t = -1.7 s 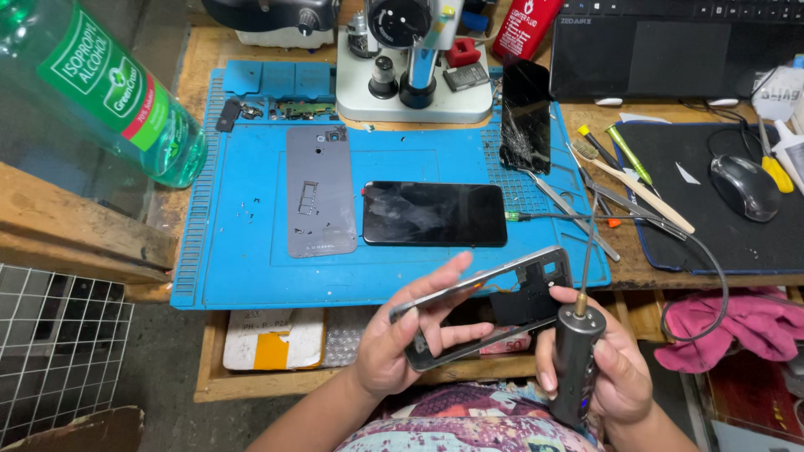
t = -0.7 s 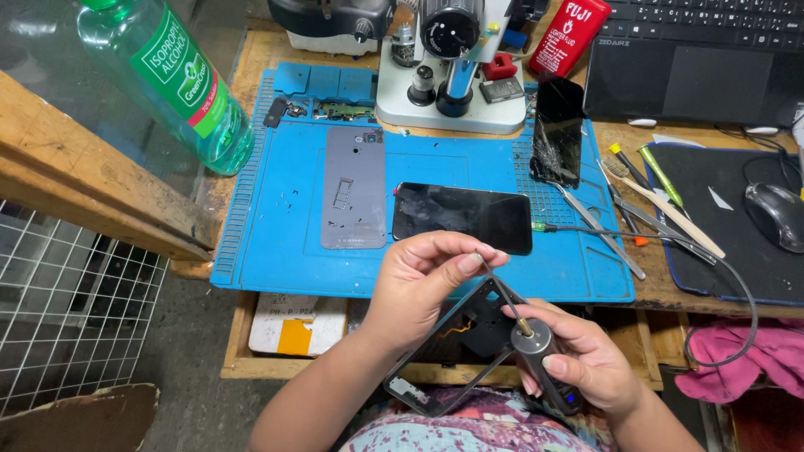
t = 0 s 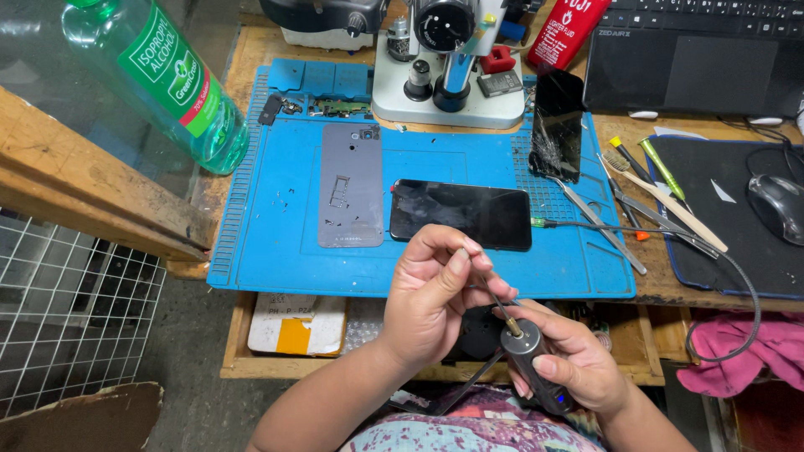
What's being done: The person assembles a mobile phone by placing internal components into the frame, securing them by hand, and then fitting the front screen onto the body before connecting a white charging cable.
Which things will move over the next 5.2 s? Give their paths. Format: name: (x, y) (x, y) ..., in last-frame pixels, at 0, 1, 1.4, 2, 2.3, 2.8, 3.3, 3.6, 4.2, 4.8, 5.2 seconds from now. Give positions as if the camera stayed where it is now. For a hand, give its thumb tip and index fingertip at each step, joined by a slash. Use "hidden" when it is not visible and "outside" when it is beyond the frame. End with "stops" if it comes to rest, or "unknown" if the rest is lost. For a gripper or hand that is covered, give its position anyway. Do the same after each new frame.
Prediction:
gray phone midframe: (470, 347) (456, 347) (437, 308) (440, 309) (439, 310) (438, 308) (442, 306) (443, 303) (449, 302) (451, 308) (443, 322)
black rotary tool with long metal rod: (530, 357) (537, 340) (548, 330) (529, 339) (521, 343) (516, 341) (511, 340) (510, 343) (513, 342) (529, 331) (553, 360)
left hand: (459, 255)/(467, 250) (476, 306)/(510, 267) (411, 258)/(444, 209) (368, 256)/(454, 214) (369, 257)/(454, 215) (374, 266)/(456, 218) (380, 274)/(453, 217) (383, 279)/(451, 218) (387, 276)/(451, 216) (380, 272)/(463, 222) (387, 283)/(453, 227)
right hand: (542, 363)/(506, 313) (553, 346)/(512, 293) (539, 342)/(538, 282) (524, 355)/(526, 302) (514, 356)/(517, 305) (510, 354)/(513, 303) (507, 357)/(509, 304) (503, 360)/(507, 306) (506, 356)/(510, 304) (521, 345)/(530, 293) (567, 357)/(540, 299)

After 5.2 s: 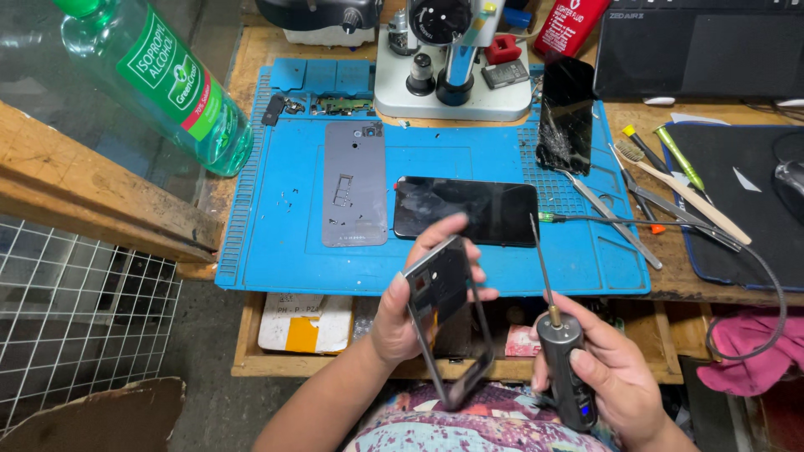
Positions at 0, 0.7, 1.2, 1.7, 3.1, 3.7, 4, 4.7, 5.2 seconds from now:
gray phone midframe: (450, 321) (450, 379) (479, 389) (469, 378) (393, 328) (385, 328) (384, 334) (384, 332) (433, 339)
black rotary tool with long metal rod: (565, 358) (569, 401) (644, 405) (670, 407) outside outside (800, 74) (787, 77) (761, 88)
left hand: (391, 283)/(460, 223) (486, 312)/(513, 309) (485, 354)/(480, 344) (471, 344)/(458, 339) (382, 254)/(398, 266) (377, 255)/(390, 258) (371, 243)/(385, 266) (374, 230)/(387, 266) (407, 228)/(426, 244)
right hand: (579, 356)/(551, 296) (588, 405)/(525, 344) (615, 426)/(561, 364) (612, 421)/(562, 358) outside (796, 56)/outside (801, 55)/outside outside (493, 397)/(515, 265)

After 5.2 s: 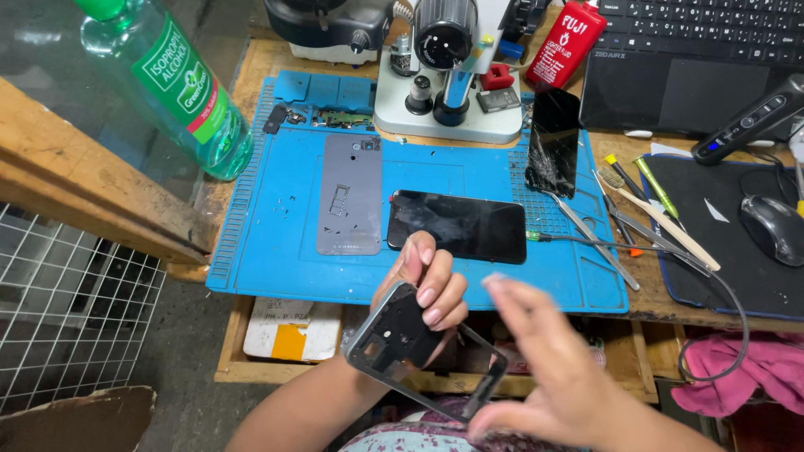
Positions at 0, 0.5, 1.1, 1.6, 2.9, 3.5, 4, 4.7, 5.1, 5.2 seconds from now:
gray phone midframe: (425, 354) (564, 269) (521, 256) (473, 293) (566, 165) stops
phone body with black screen and exposed battery: (457, 227) (457, 227) (457, 227) (457, 227) (459, 230) (472, 239) (471, 277) (457, 295) stops
dark charging cable with green-lit plug: (699, 262) (699, 262) (699, 262) (699, 262) (699, 262) (680, 279) (557, 288) (689, 343) stops
left hand: (403, 245)/(420, 262) (294, 225)/(281, 196) (302, 235)/(294, 241) (442, 363)/(406, 211) (452, 276)/(447, 199) (467, 273)/(466, 200) (463, 282)/(466, 267) (454, 305)/(464, 289) (451, 306)/(460, 293) (451, 307)/(460, 294)
right hand: (479, 415)/(504, 285) (542, 338)/(596, 237) (530, 316)/(568, 233) (497, 347)/(529, 254) (567, 228)/(569, 196) (541, 260)/(548, 245) (553, 295)/(541, 285) (541, 326)/(533, 308) (539, 332)/(532, 314) (539, 333)/(531, 315)

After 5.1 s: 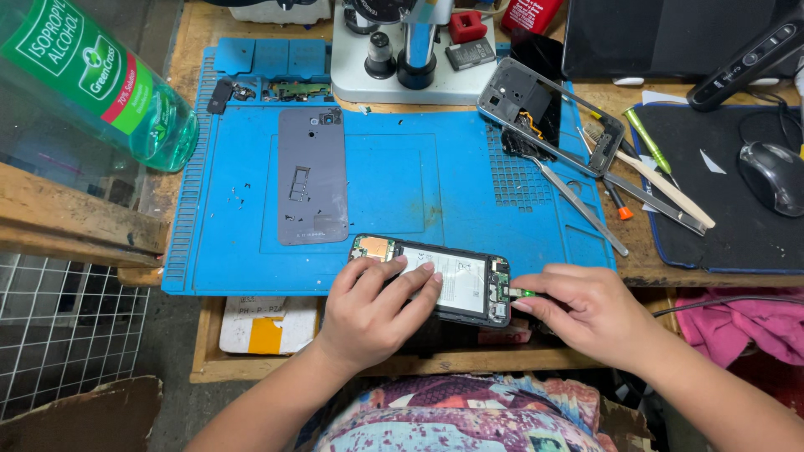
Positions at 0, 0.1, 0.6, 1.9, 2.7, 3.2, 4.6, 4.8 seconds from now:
phone body with black screen and exposed battery: (430, 280) (429, 280) (431, 290) (457, 317) (444, 304) (434, 295) (424, 238) (423, 239)
dark charging cable with green-lit plug: (685, 308) (685, 307) (687, 310) (548, 353) stops
left hand: (424, 291)/(432, 276) (424, 292)/(432, 278) (414, 289)/(423, 282) (437, 311)/(447, 300) (432, 307)/(438, 301) (428, 305)/(427, 307) (436, 257)/(447, 232) (438, 258)/(447, 233)
right hand: (522, 308)/(516, 289) (523, 309)/(514, 289) (532, 322)/(536, 279) (503, 376)/(505, 365) (494, 385)/(496, 371) (500, 359)/(517, 361) (526, 285)/(531, 255) (505, 282)/(506, 230)

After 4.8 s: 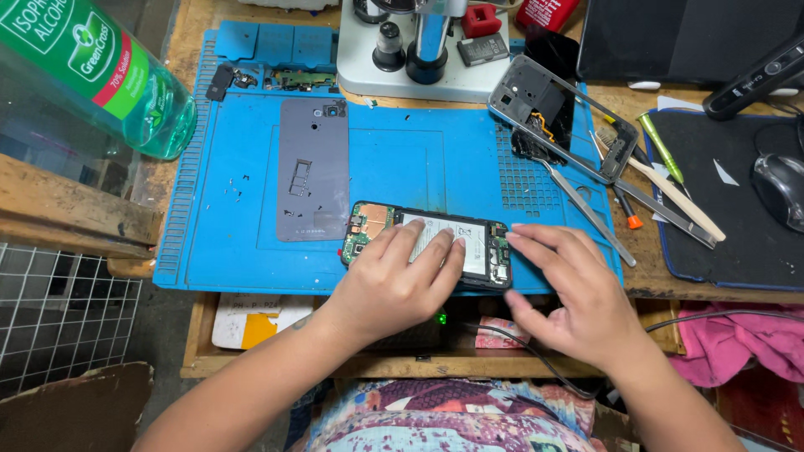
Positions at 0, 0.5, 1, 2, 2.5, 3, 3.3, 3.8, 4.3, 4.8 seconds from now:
phone body with black screen and exposed battery: (427, 245) (434, 238) (436, 235) (434, 232) (434, 229) (434, 233) stops
left hand: (442, 265)/(454, 240) (436, 268)/(449, 236) (434, 266)/(449, 234) (428, 267)/(448, 231) (436, 268)/(449, 231) (451, 269)/(456, 218) stops
right hand: (510, 293)/(516, 240) (516, 270)/(516, 241) (529, 254)/(514, 230) (543, 241)/(532, 224) (537, 238)/(526, 225) (528, 240)/(511, 222) (531, 234)/(512, 220) (532, 227)/(512, 216) stops

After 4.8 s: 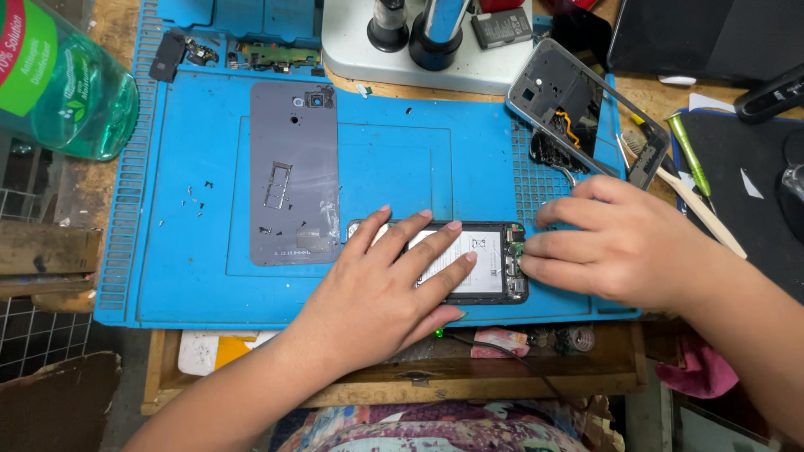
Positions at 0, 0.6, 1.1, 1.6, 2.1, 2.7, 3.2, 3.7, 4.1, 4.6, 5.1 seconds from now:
left hand: (458, 314)/(467, 255) (457, 315)/(468, 259) (458, 316)/(467, 260) (456, 318)/(468, 258) (459, 316)/(468, 258) (457, 317)/(467, 258) (457, 319)/(466, 261) (435, 298)/(431, 209) (395, 265)/(415, 238) (408, 297)/(415, 246) (407, 300)/(403, 191)
right hand: (557, 269)/(528, 255) (549, 280)/(538, 270) (551, 265)/(526, 256) (553, 265)/(526, 257) (545, 270)/(520, 262) (552, 260)/(524, 254) (556, 265)/(529, 259) (562, 268)/(530, 258) (547, 265)/(512, 253) (546, 262)/(516, 253) (558, 266)/(526, 258)

